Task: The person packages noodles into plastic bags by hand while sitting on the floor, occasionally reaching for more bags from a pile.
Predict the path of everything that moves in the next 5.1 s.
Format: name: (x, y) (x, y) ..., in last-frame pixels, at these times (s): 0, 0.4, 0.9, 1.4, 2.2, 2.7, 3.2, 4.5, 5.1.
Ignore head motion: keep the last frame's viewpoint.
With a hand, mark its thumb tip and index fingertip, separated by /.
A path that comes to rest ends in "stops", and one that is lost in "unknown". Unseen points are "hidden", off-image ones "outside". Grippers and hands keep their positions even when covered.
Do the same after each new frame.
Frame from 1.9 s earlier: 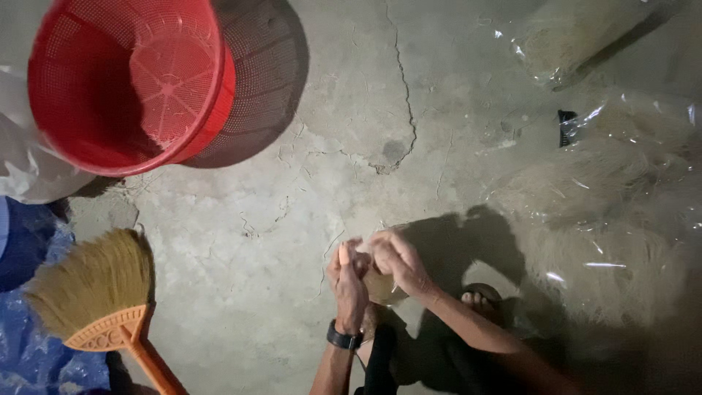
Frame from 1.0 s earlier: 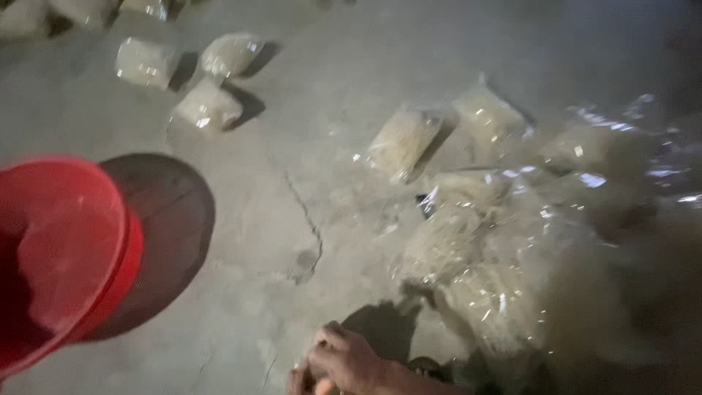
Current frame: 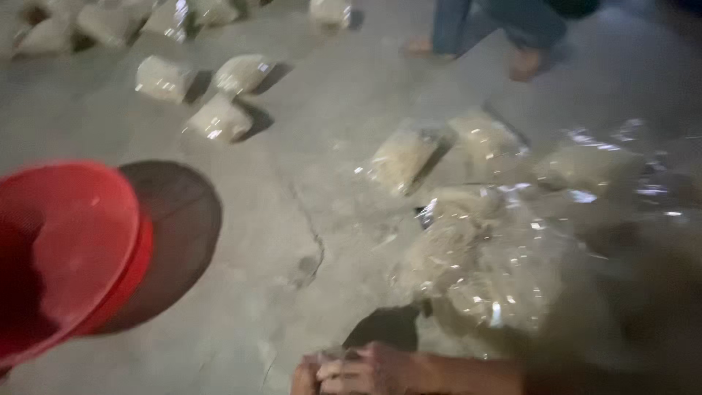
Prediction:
clear plastic bag of noodles: (333, 362) outside outside (298, 371) (294, 371) (293, 364) (297, 365) (299, 363) (302, 359)
left hand: (334, 376)/(331, 375) (337, 381)/(324, 391) (345, 383)/outside (343, 386)/(335, 394) (335, 385)/(329, 387) (324, 389)/(329, 388) (327, 390)/(329, 388) outside outside
right hand: (347, 386)/(327, 386) (327, 386)/(316, 367) (332, 372)/(339, 368) (347, 393)/outside (343, 394)/outside outside outside outside/(332, 394) (320, 387)/outside

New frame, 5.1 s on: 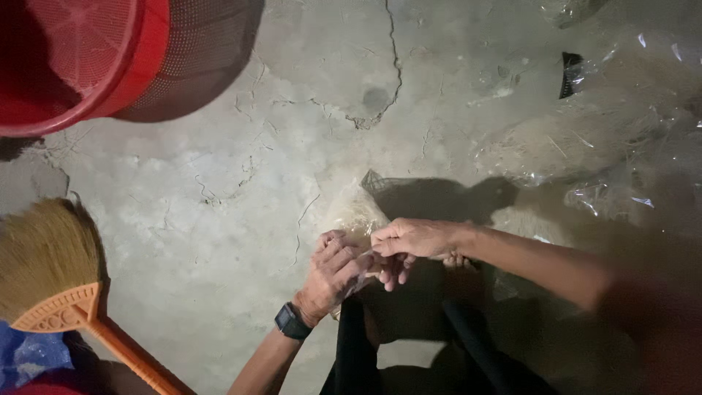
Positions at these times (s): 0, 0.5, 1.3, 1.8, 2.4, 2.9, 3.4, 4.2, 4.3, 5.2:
clear plastic bag of noodles: (355, 217) (360, 216) (345, 212) (333, 215) (336, 218) (339, 233) (345, 236) (351, 240) (350, 241) (364, 231)
left hand: (377, 273)/(373, 266) (376, 272)/(367, 272) (364, 261)/(361, 256) (365, 257)/(353, 261) (353, 280)/(352, 282) (350, 280)/(354, 273) (337, 280)/(345, 274) (359, 283)/(368, 276) (363, 282)/(365, 278) (365, 276)/(374, 268)
right hand: (372, 252)/(379, 269) (376, 255)/(370, 266) (375, 254)/(378, 271) (354, 260)/(359, 265) (350, 256)/(332, 249) (372, 261)/(336, 249) (370, 250)/(373, 257) (374, 258)/(374, 263) (374, 262)/(372, 261) (386, 255)/(384, 258)

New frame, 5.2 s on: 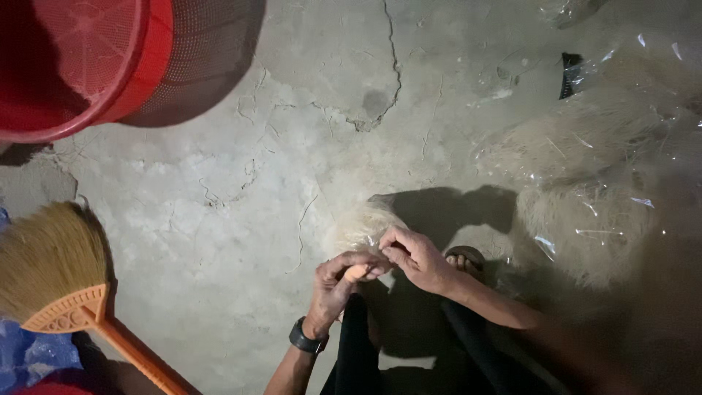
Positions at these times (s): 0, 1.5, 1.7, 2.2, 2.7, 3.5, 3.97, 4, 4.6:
clear plastic bag of noodles: (364, 230) (371, 258) (365, 267) (357, 211) (353, 217) (365, 217) (362, 218) stops
left hand: (365, 276)/(374, 267) (384, 291)/(384, 295) (348, 238)/(353, 251) (358, 257)/(337, 197) (365, 275)/(359, 237) (369, 257)/(369, 257) (378, 269)/(372, 264) (378, 268)/(373, 264) (367, 264)/(356, 264)
right hand: (386, 254)/(384, 258) (403, 269)/(397, 270) (373, 258)/(373, 264) (361, 245)/(351, 234) (360, 245)/(358, 248) (364, 257)/(364, 260) (373, 255)/(380, 257) (373, 253)/(386, 259) (366, 255)/(376, 263)

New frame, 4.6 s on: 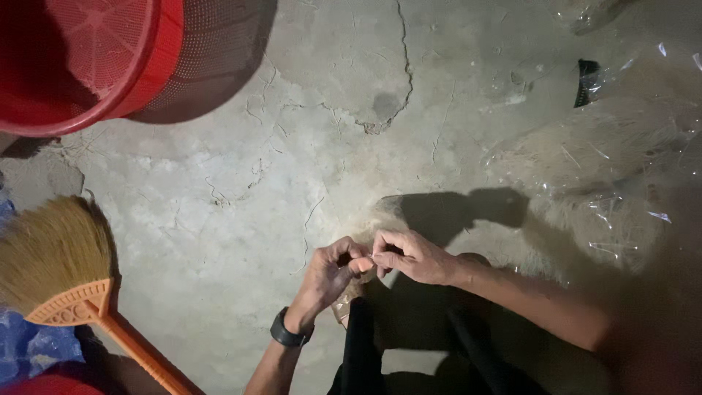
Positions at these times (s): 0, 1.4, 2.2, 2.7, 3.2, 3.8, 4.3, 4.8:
clear plastic bag of noodles: (366, 228) (350, 216) (344, 212) stops
left hand: (373, 270)/(362, 270) (353, 253)/(342, 257) (342, 253)/(351, 254) (351, 247)/(351, 250) (351, 247)/(351, 256) (342, 250)/(342, 250) (344, 242)/(338, 252) (345, 242)/(339, 250)
right hand: (372, 261)/(383, 270) (355, 255)/(360, 258) (349, 245)/(348, 243) (348, 245)/(355, 244) (366, 248)/(346, 237) (346, 236)/(346, 233) (352, 214)/(351, 217) (351, 212)/(354, 216)

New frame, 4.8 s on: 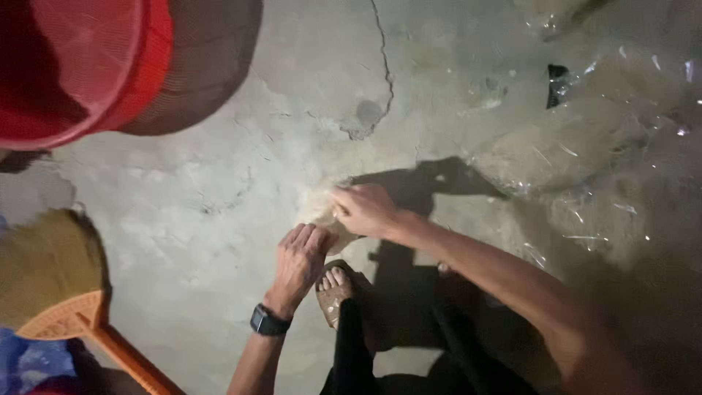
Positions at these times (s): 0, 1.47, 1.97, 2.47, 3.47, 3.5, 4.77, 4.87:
clear plastic bag of noodles: (329, 211) outside hidden hidden hidden hidden hidden hidden
clear plastic bag of noodles: (562, 14) (562, 14) (562, 14) outside (365, 143) (365, 145) (324, 185) (326, 189)
right hand: (339, 211)/(341, 216) outside (535, 45)/outside (539, 28)/(549, 17) (395, 182)/(415, 159) (386, 176)/(410, 152) (372, 196)/(367, 183) (366, 192)/(360, 173)

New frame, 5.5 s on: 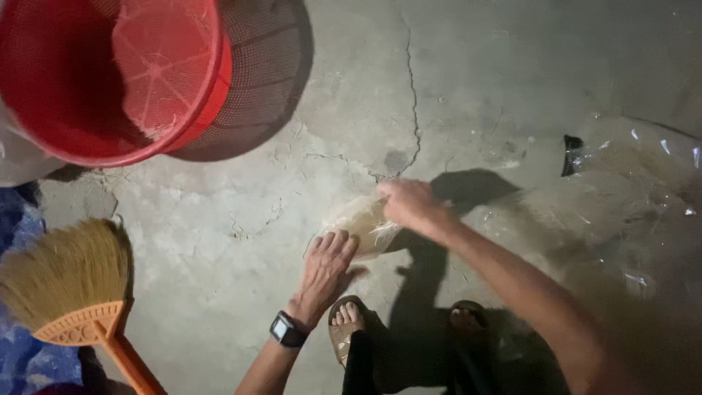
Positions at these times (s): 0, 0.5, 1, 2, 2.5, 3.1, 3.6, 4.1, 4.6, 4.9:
clear plastic bag of noodles: (360, 227) (354, 229) (346, 229) (348, 260) (353, 238) (343, 218) (354, 221) (352, 218) (370, 229) (381, 227)
left hand: (372, 274)/(360, 246) (354, 272)/(349, 252) (352, 283)/(346, 274) (315, 252)/(335, 239) (307, 249)/(315, 239) (297, 233)/(300, 241) (326, 273)/(315, 245) (323, 262)/(301, 267) (361, 275)/(323, 207) (358, 235)/(372, 230)
right hand: (382, 209)/(389, 214) (379, 248)/(380, 248) (369, 267)/(359, 260) (388, 290)/(377, 292) (408, 233)/(411, 241) (406, 227)/(413, 244) (403, 228)/(409, 227) (409, 230)/(423, 225) (418, 238)/(419, 240) (418, 240)/(414, 212)

